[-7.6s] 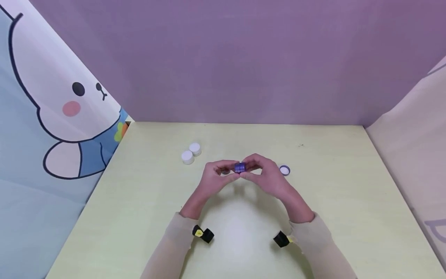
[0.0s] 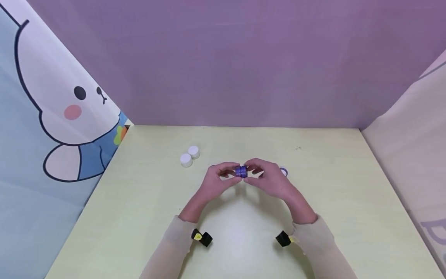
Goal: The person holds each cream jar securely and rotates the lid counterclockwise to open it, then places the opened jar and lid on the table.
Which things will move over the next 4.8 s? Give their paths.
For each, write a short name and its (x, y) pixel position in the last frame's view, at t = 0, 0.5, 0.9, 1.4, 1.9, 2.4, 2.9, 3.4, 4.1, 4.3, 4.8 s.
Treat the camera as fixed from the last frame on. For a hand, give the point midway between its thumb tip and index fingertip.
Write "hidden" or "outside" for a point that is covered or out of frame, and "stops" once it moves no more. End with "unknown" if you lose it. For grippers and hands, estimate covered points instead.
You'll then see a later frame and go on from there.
purple jar lid with white liner: (244, 171) (244, 171) (245, 170) (245, 171) (244, 171) (245, 171) (247, 171) (250, 171) (256, 168) (258, 167) (268, 165)
right hand: (243, 173) (243, 172) (242, 173) (243, 172) (243, 173) (243, 173) (246, 173) (248, 172) (252, 170) (255, 169) (264, 166)

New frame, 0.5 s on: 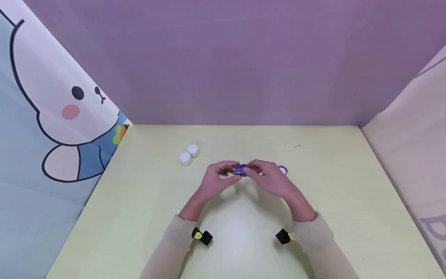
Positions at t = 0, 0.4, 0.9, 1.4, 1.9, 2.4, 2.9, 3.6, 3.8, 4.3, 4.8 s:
purple jar lid with white liner: (243, 170) (244, 169) (244, 170) (244, 170) (244, 170) (246, 169) (249, 170) (255, 167) (258, 166) (267, 163) (281, 162)
right hand: (242, 171) (242, 172) (242, 170) (242, 172) (243, 171) (245, 171) (247, 170) (251, 168) (254, 168) (263, 165) (279, 163)

